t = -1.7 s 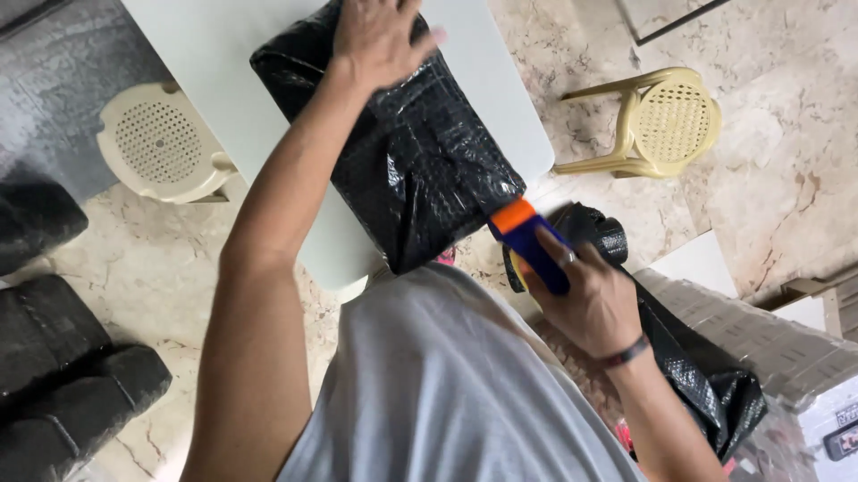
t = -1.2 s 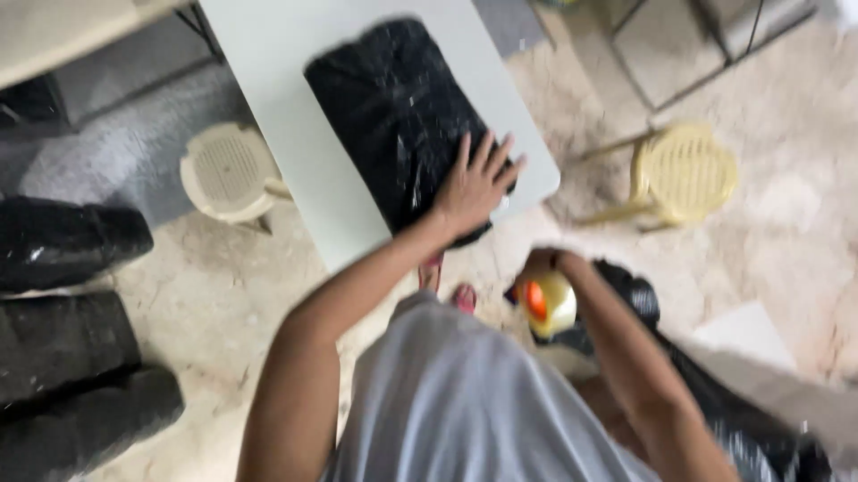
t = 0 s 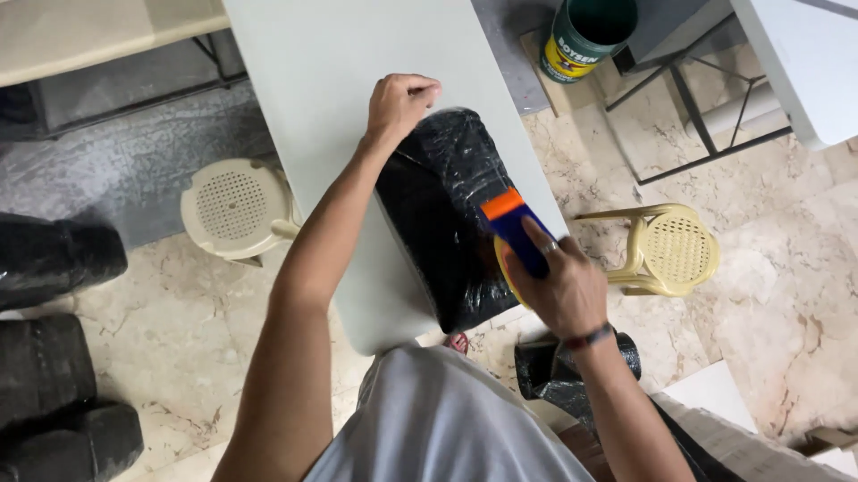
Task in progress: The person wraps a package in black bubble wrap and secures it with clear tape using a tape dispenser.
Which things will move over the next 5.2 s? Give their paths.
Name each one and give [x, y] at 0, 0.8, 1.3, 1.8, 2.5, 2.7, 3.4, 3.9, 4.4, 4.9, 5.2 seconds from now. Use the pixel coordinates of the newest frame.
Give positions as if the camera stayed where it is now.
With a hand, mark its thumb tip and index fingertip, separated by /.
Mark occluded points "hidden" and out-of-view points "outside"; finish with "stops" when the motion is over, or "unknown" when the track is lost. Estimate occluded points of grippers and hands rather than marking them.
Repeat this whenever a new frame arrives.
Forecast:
blue and orange tape dispenser: [516, 234] [555, 350] [559, 406] [581, 421] [486, 358] [476, 285] [505, 347] [536, 403] [570, 419] [494, 408] [453, 365]
left hand: [440, 95]/[442, 94] [543, 292]/[556, 250] [523, 320]/[564, 277] [567, 370]/[557, 376] [406, 218]/[410, 220] [380, 101]/[386, 107] [499, 265]/[500, 212] [493, 316]/[527, 280] [522, 362]/[526, 338] [475, 352]/[470, 333] [430, 314]/[438, 304]
right hand: [510, 260]/[528, 220] [549, 372]/[561, 339] [579, 386]/[560, 381] [580, 454]/[598, 415] [482, 395]/[501, 350] [469, 316]/[490, 274] [498, 372]/[516, 330] [504, 396]/[517, 375] [564, 446]/[585, 415] [495, 439]/[501, 402] [453, 400]/[465, 356]

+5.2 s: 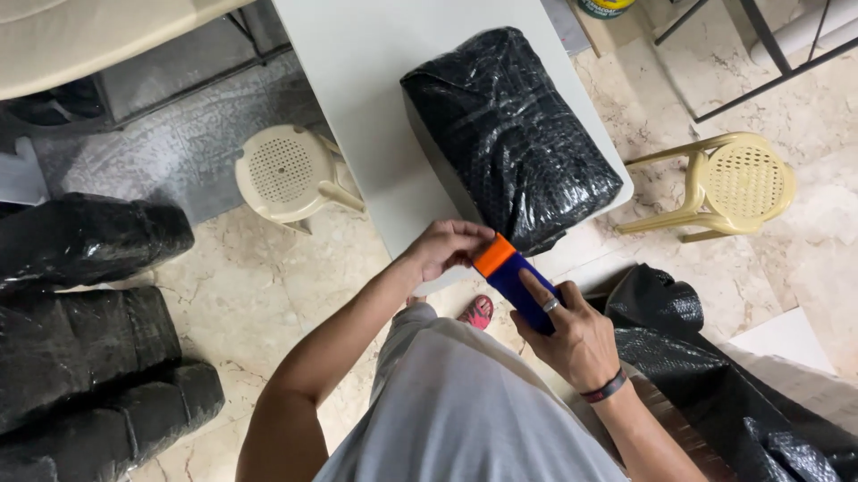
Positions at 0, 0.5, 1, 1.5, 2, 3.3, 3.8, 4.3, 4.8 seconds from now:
blue and orange tape dispenser: [513, 278] [485, 162] [486, 160] [555, 287] [566, 327] [436, 209] [436, 151] [506, 259] [547, 306]
left hand: [485, 240]/[492, 232] [411, 42]/[415, 23] [443, 58]/[434, 29] [478, 88]/[454, 50] [539, 248]/[569, 216] [429, 165]/[429, 166] [409, 73]/[400, 69] [453, 112]/[434, 79] [538, 256]/[546, 207]
right hand: [516, 313]/[526, 268] [480, 190]/[497, 151] [480, 178]/[497, 144] [551, 316]/[565, 273] [541, 303]/[558, 292] [435, 244]/[446, 197] [426, 175]/[449, 137] [500, 293]/[516, 247] [540, 326]/[553, 288]

